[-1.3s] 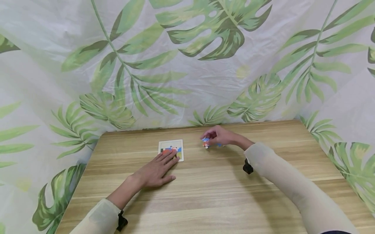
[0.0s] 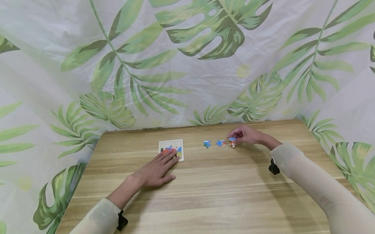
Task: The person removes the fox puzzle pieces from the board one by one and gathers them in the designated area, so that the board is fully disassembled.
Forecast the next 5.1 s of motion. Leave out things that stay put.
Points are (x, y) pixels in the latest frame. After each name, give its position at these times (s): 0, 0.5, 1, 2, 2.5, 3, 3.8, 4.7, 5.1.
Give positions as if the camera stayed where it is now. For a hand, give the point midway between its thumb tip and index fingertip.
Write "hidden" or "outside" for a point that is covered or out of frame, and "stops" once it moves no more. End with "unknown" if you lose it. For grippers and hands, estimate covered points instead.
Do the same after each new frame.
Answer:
right hand: (224, 140) (225, 141) (225, 141) (222, 139) (207, 140) (193, 141) (172, 144) (160, 145) (158, 146)

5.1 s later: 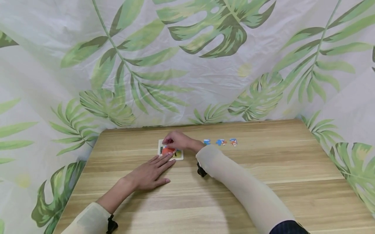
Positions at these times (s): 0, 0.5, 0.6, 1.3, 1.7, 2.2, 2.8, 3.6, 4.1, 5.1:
red and dark green puzzle piece: (163, 150) (164, 150) (164, 150) (164, 149) (164, 149) (164, 148) (168, 143) (179, 142) (190, 146) (209, 151)
right hand: (158, 145) (157, 147) (157, 147) (158, 147) (158, 147) (157, 146) (161, 141) (173, 141) (183, 144) (201, 150)

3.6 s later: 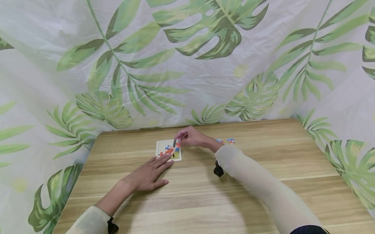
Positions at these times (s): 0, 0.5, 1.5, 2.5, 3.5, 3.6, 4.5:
red and dark green puzzle piece: (177, 143) (187, 146) (206, 152) (207, 154) hidden hidden hidden
right hand: (171, 142) (180, 145) (199, 150) (200, 152) (181, 147) (178, 147) (165, 144)

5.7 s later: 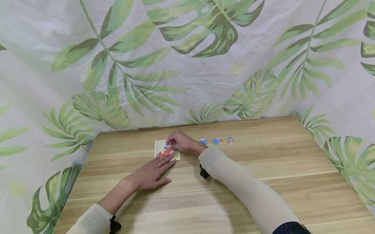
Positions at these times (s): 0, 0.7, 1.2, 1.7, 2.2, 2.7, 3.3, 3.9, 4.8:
red puzzle piece with blue top: (168, 150) (167, 148) (167, 147) (170, 145) (176, 144) (188, 146) (200, 150) (212, 153) (221, 152)
right hand: (163, 146) (162, 145) (161, 144) (165, 141) (171, 139) (181, 141) (194, 144) (205, 147) (213, 147)

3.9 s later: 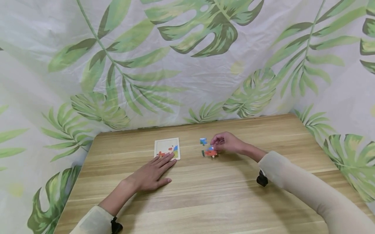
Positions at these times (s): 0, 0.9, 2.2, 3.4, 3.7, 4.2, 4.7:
red puzzle piece with blue top: (212, 152) (221, 151) (220, 152) hidden hidden hidden hidden
right hand: (205, 146) (213, 146) (214, 147) (190, 146) (182, 146) (174, 144) (169, 144)

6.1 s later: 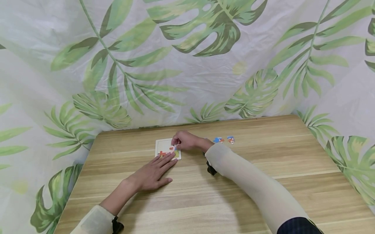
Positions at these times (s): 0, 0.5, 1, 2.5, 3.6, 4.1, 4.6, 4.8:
white, orange and blue puzzle piece: (175, 148) (174, 147) (175, 147) (186, 146) (210, 149) (220, 149) (229, 150) (233, 150)
right hand: (169, 146) (169, 145) (168, 145) (178, 143) (202, 146) (211, 147) (221, 147) (224, 147)

